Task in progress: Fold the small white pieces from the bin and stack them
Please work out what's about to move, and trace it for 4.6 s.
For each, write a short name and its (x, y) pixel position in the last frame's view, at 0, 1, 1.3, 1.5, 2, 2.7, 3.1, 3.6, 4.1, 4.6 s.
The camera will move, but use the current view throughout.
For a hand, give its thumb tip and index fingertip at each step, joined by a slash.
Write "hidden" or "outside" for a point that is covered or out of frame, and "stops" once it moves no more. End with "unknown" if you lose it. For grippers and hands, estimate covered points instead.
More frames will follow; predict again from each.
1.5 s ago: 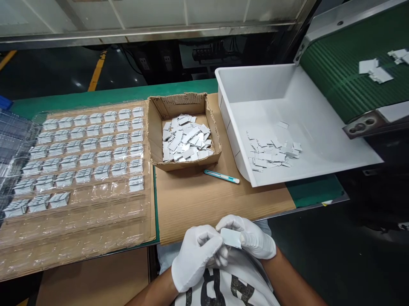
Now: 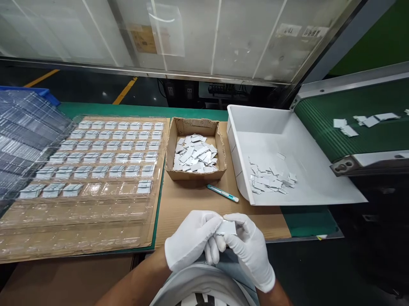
left hand: (224, 214)/(222, 239) (221, 215)/(222, 242) (223, 217)/(222, 242) (228, 224)/(223, 244) (219, 219)/(224, 245) (220, 218)/(224, 244) (219, 218)/(224, 242) (215, 216)/(226, 246) (222, 219)/(222, 232) (229, 224)/(219, 236)

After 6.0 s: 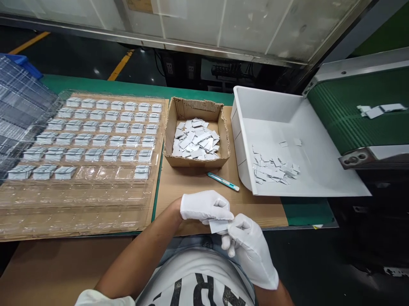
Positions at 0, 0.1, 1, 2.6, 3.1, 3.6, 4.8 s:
small white rectangular piece: (219, 225) (218, 225) (219, 223) (201, 191) stops
right hand: (228, 224)/(228, 234) (228, 224)/(228, 235) (228, 219)/(227, 230) (278, 143)/(277, 141) (269, 146)/(270, 148) (272, 154)/(262, 164) unknown

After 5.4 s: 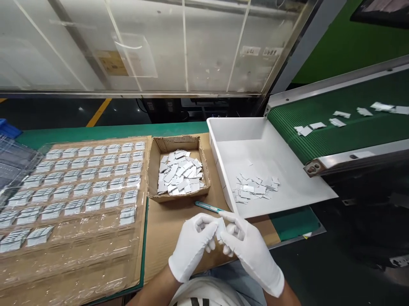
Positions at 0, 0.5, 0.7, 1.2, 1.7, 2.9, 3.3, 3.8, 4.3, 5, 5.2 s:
small white rectangular piece: (220, 227) (210, 223) (215, 231) (218, 231) (218, 232) (219, 238) stops
left hand: (220, 220)/(218, 224) (212, 218)/(205, 226) (216, 222)/(209, 230) (220, 236)/(214, 224) (218, 236)/(213, 226) (219, 241)/(214, 231) (219, 244)/(214, 234) (219, 246)/(214, 233) (219, 246)/(213, 228) (216, 247)/(213, 231) (214, 246)/(210, 224)
right hand: (218, 229)/(216, 215) (218, 236)/(212, 221) (220, 236)/(213, 213) (218, 236)/(218, 224) (218, 242)/(220, 227) (220, 248)/(220, 232) stops

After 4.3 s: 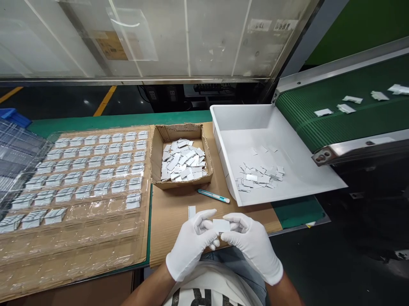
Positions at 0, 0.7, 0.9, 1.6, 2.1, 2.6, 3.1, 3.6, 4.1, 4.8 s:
small white rectangular piece: (192, 212) (192, 212) (192, 212) (192, 212) (192, 212) (190, 212) (192, 213) (199, 214) (197, 219) (199, 218)
small white rectangular piece: (221, 225) (220, 225) (220, 224) (223, 223) (215, 236) (205, 214) (207, 209) (220, 220) (214, 223) (214, 223)
left hand: (220, 230)/(215, 214) (217, 230)/(215, 216) (216, 229)/(212, 210) (217, 229)/(217, 216) (200, 230)/(200, 227) (191, 217)/(191, 212) (192, 220)/(189, 212) (200, 208)/(190, 215) (197, 214)/(187, 225) (200, 213)/(188, 225)
right hand: (221, 235)/(221, 220) (221, 235)/(220, 220) (221, 234)/(220, 219) (221, 231)/(223, 215) (215, 233)/(212, 234) (208, 212)/(205, 213) (210, 208)/(207, 210) (224, 214)/(221, 214) (218, 216)/(217, 213) (217, 217)/(217, 213)

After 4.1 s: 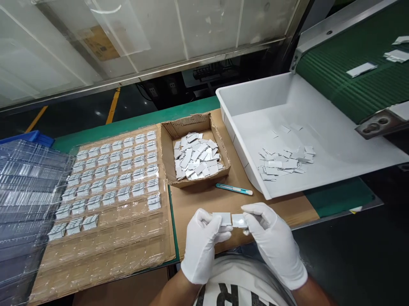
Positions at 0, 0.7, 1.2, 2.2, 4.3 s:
small white rectangular piece: (222, 219) (224, 218) (221, 219) (219, 218) (219, 211)
left hand: (220, 213)/(211, 224) (224, 212)/(213, 224) (221, 213)/(211, 224) (220, 212)/(210, 223) (213, 203)/(212, 199)
right hand: (245, 213)/(242, 210) (243, 214)/(242, 209) (248, 211)/(245, 208) (244, 212)/(241, 208) (277, 135)/(278, 132)

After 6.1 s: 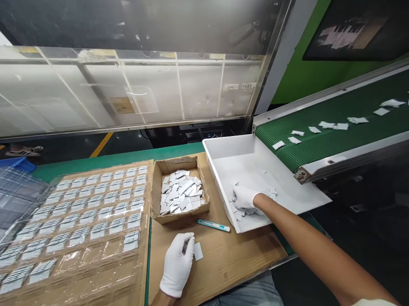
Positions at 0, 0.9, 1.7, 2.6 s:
small white rectangular piece: hidden (244, 184) (213, 276) (211, 278)
left hand: (192, 238)/(194, 236) (182, 240)/(184, 234) (210, 262)/(209, 262) (203, 264)/(209, 268)
right hand: (231, 199)/(234, 196) (240, 188)/(242, 195) (211, 283)/(212, 267) (213, 287)/(214, 269)

